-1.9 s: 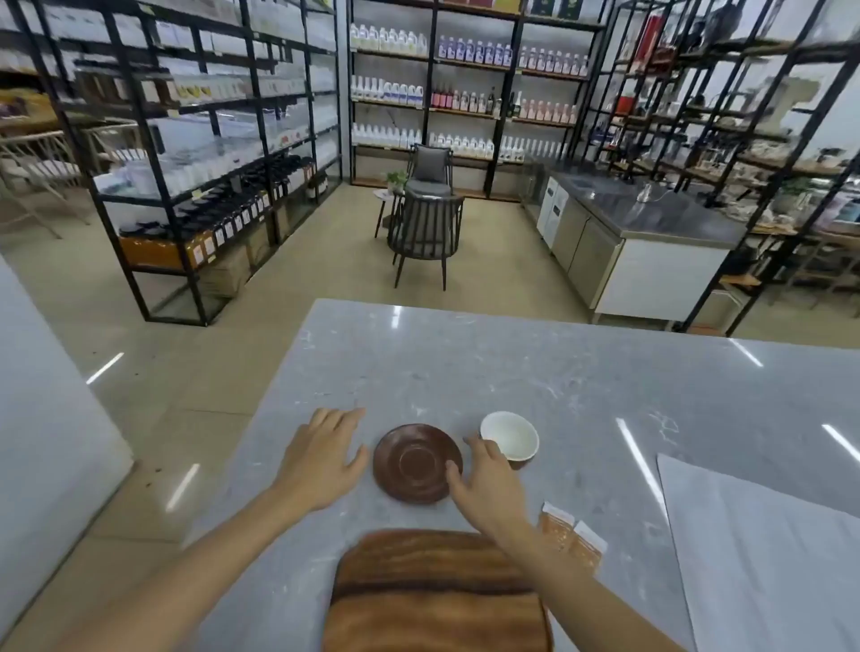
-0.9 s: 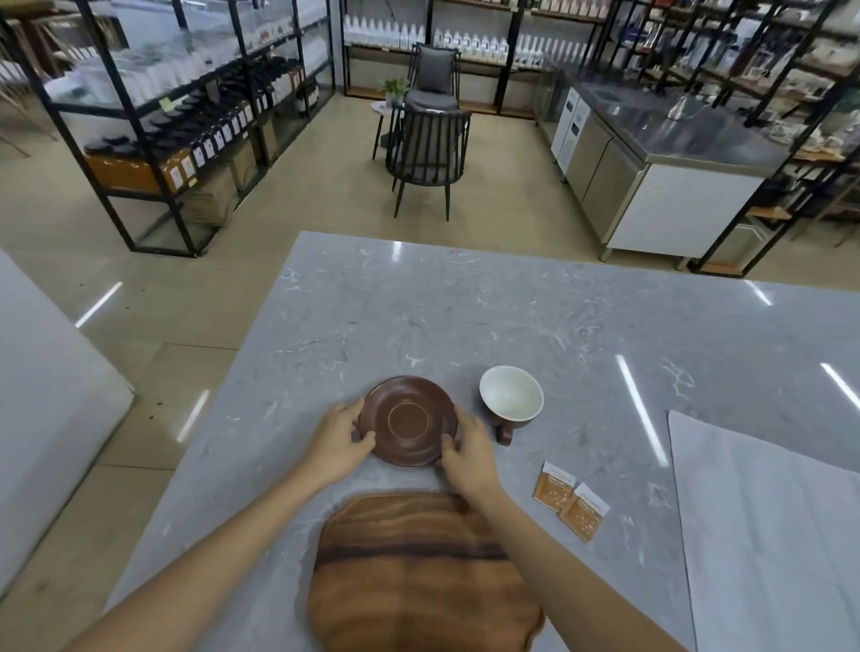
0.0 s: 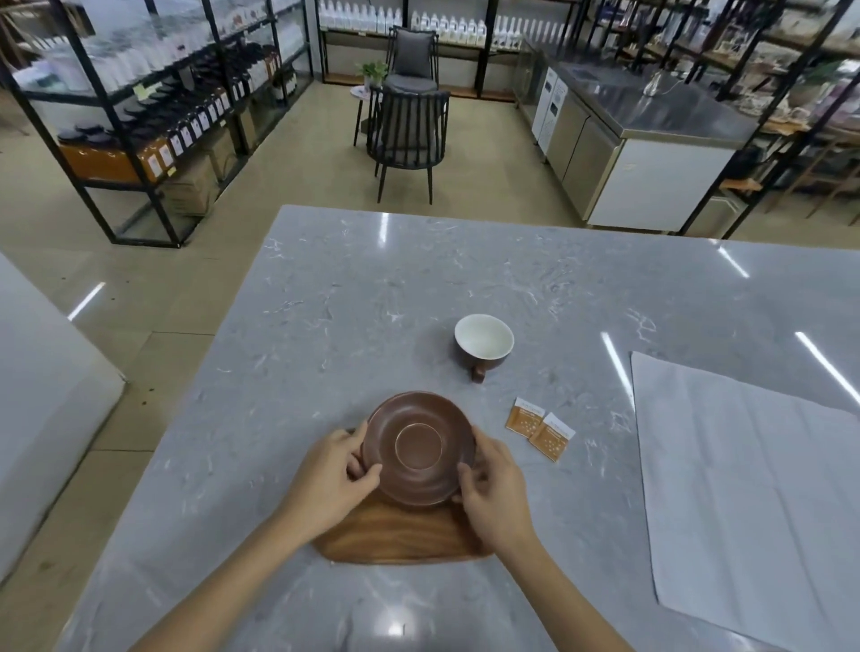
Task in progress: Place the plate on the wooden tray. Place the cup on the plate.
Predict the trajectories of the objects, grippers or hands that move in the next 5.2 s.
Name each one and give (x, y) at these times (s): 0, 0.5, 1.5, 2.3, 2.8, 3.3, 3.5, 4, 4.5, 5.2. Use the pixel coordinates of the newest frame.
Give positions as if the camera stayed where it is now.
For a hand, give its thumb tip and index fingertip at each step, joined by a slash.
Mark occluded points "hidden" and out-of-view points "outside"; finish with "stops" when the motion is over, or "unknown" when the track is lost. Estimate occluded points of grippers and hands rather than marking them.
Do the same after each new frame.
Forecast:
brown ceramic saucer: (418, 448) (429, 475) (427, 482) stops
brown cup with white interior: (482, 341) (482, 341) (482, 341) (482, 341) (482, 341) (482, 341) (482, 341) (482, 341) (482, 338) (456, 349)
left hand: (381, 465)/(375, 410) (392, 487)/(376, 433) (402, 560)/(353, 452) (394, 556)/(363, 450) (399, 530)/(375, 448) (379, 467)/(377, 428) (389, 378)/(392, 356) (450, 360)/(456, 302) (463, 362)/(483, 321) (450, 387)/(446, 319)
right hand: (463, 466)/(462, 418) (475, 492)/(480, 448) (477, 492)/(486, 458) (477, 498)/(487, 465) (478, 495)/(484, 459) (492, 461)/(493, 441) (511, 396)/(513, 386) (480, 372)/(480, 377) (485, 377)/(478, 384) (479, 399)/(473, 402)

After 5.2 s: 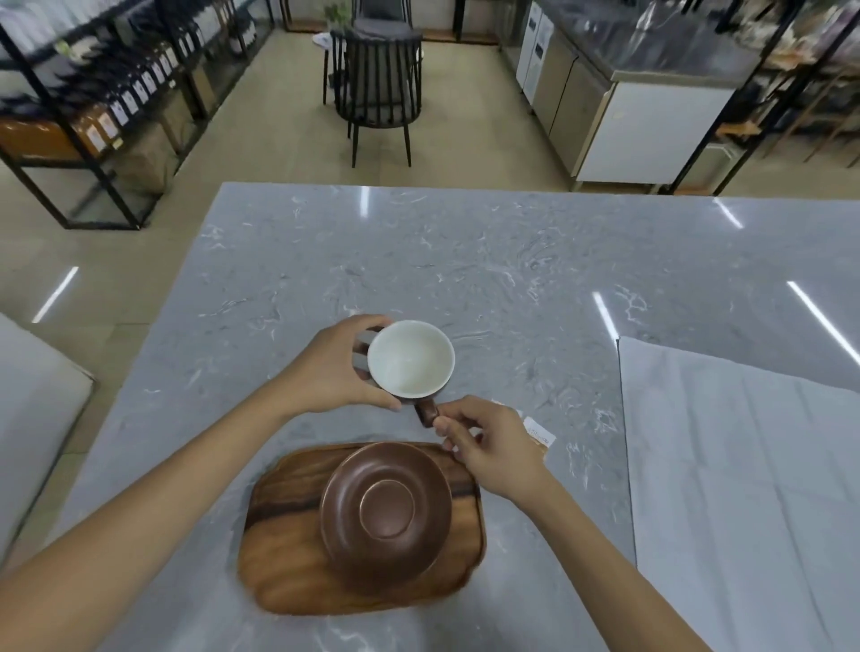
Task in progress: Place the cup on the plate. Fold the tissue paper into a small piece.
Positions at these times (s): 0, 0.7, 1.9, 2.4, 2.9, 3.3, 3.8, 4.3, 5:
brown cup with white interior: (411, 362) (390, 493) (381, 508) (381, 503) (381, 506) (381, 505) (391, 511) stops
white tissue paper: (759, 491) (759, 491) (759, 491) (759, 491) (759, 491) (759, 491) (759, 491) (759, 491) (777, 497)
left hand: (403, 410)/(399, 324) (372, 556)/(375, 441) (363, 561)/(362, 467) (362, 561)/(358, 466) (363, 571)/(357, 469) (363, 568)/(357, 468) (409, 507)/(417, 454) (687, 617)/(686, 590) outside/(759, 647)
right hand: (440, 419)/(433, 422) (419, 570)/(409, 575) (402, 547)/(414, 478) (403, 547)/(419, 474) (405, 549)/(418, 476) (402, 550)/(416, 480) (503, 540)/(497, 517) (793, 619)/(774, 598) outside

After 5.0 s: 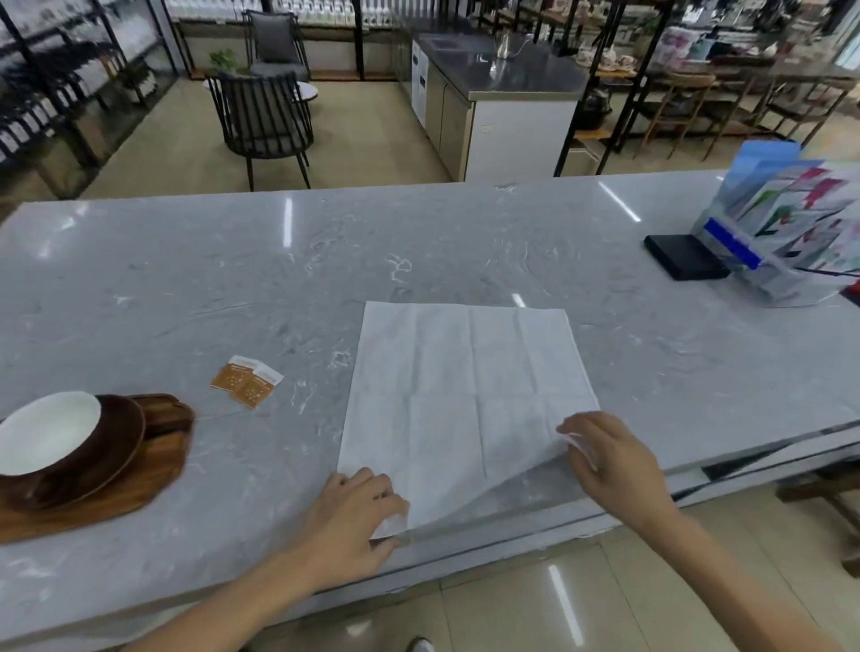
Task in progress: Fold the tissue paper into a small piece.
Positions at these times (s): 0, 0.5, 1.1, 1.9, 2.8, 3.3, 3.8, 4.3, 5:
white tissue paper: (473, 398) (460, 360) (419, 316) (416, 400) (410, 401) (410, 402) (413, 412) stops
left hand: (404, 538)/(410, 509) (329, 355)/(333, 357) (207, 270)/(215, 256) (282, 342)/(286, 355) (295, 360)/(289, 366) (300, 366)/(288, 361) (320, 461)/(321, 418) (323, 471)/(331, 438) (419, 481)/(416, 484)
right hand: (578, 457)/(564, 431) (599, 294)/(594, 299) (629, 248)/(618, 262) (545, 334)/(539, 348) (523, 359)/(521, 352) (533, 367)/(529, 360) (539, 434)/(556, 409) (553, 464)/(549, 446) (500, 475)/(502, 463)

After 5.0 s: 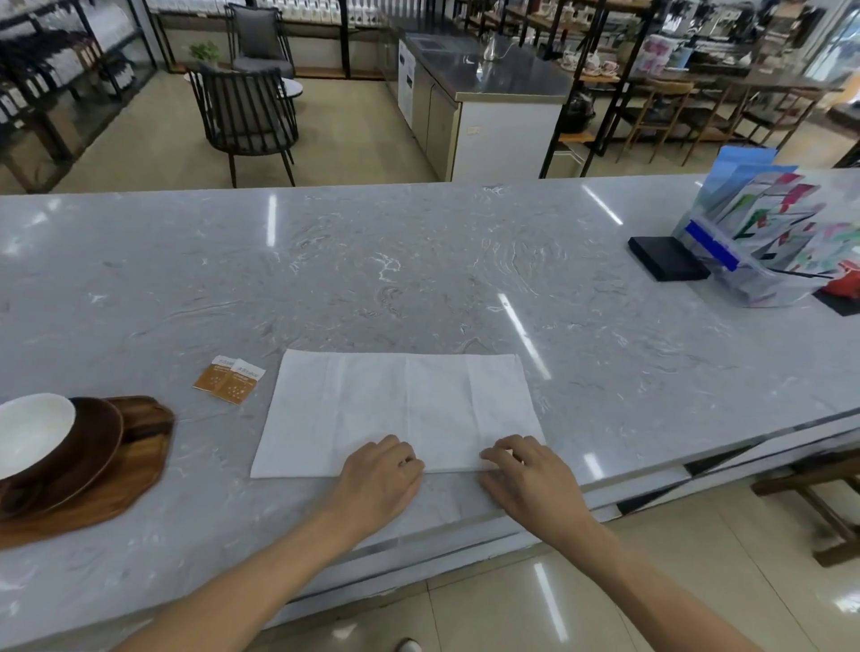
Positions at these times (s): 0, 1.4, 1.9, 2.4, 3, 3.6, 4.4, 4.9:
white tissue paper: (404, 410) (404, 410) (404, 410) (404, 410) (445, 425) (407, 364) (365, 386) (363, 398)
left hand: (409, 482)/(406, 485) (344, 484)/(347, 489) (344, 445)/(333, 405) (410, 406)/(419, 383) (510, 398)/(528, 390) (377, 261)/(370, 267) (311, 412)/(320, 409) (297, 441)/(299, 442)
right hand: (490, 475)/(492, 462) (496, 466)/(490, 443) (476, 440)/(490, 401) (528, 458)/(564, 449) (547, 445)/(546, 450) (486, 261)/(486, 270) (434, 427)/(425, 420) (430, 466)/(422, 457)

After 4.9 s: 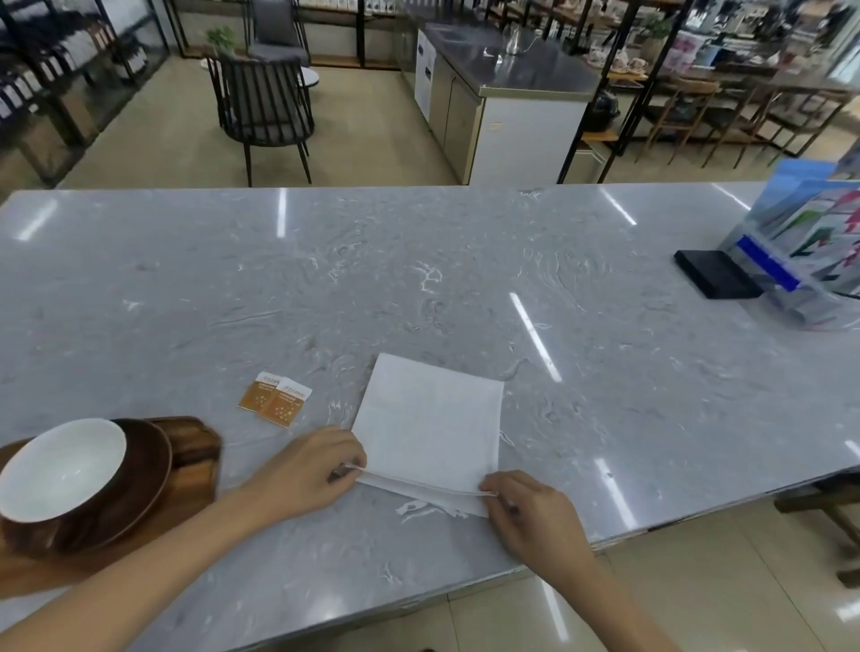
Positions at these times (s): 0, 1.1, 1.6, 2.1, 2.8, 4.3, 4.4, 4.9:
white tissue paper: (427, 430) (427, 430) (422, 445) (421, 461) (423, 455) (429, 476) stops
left hand: (353, 473)/(355, 473) (318, 495)/(345, 481) (350, 529)/(355, 523) (411, 432)/(390, 385) (368, 389)/(378, 391) (367, 514)/(367, 505) (369, 520)/(367, 508) (399, 479)/(396, 429)
right hand: (494, 503)/(485, 493) (484, 528)/(482, 519) (493, 531)/(494, 533) (459, 425)/(479, 389) (493, 396)/(487, 391) (516, 506)/(502, 497) (514, 518)/(501, 507) (470, 485)/(481, 443)

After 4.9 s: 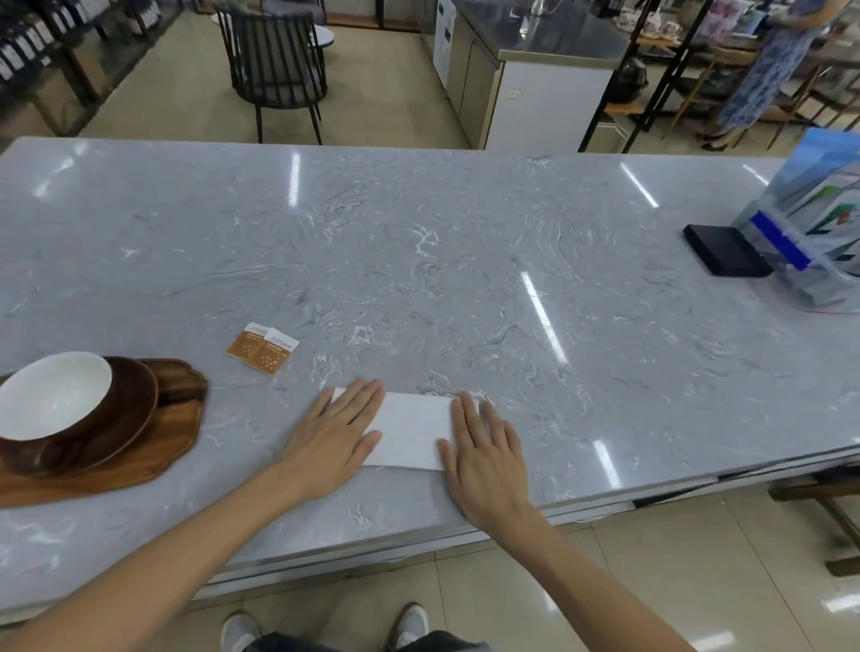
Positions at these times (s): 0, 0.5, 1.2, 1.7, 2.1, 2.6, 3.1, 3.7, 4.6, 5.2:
white tissue paper: (407, 430) (405, 433) (407, 428) (407, 430) (407, 424) (401, 452) (401, 452) (399, 456) (399, 455) (397, 481)
left hand: (376, 429)/(378, 383) (378, 489)/(378, 471) (418, 490)/(443, 467) (395, 375)/(402, 349) (395, 365)/(396, 360) (365, 442)/(375, 430) (381, 451)/(380, 448) (382, 471)/(398, 419) (369, 454)/(380, 429) (368, 477)/(394, 451)
right hand: (446, 440)/(461, 401) (422, 376)/(406, 351) (410, 382)/(396, 351) (436, 387)/(442, 356) (438, 371)/(439, 353) (438, 453)/(424, 428) (428, 453)/(425, 433) (426, 479)/(418, 423) (432, 460)/(433, 435) (443, 496)/(410, 469)

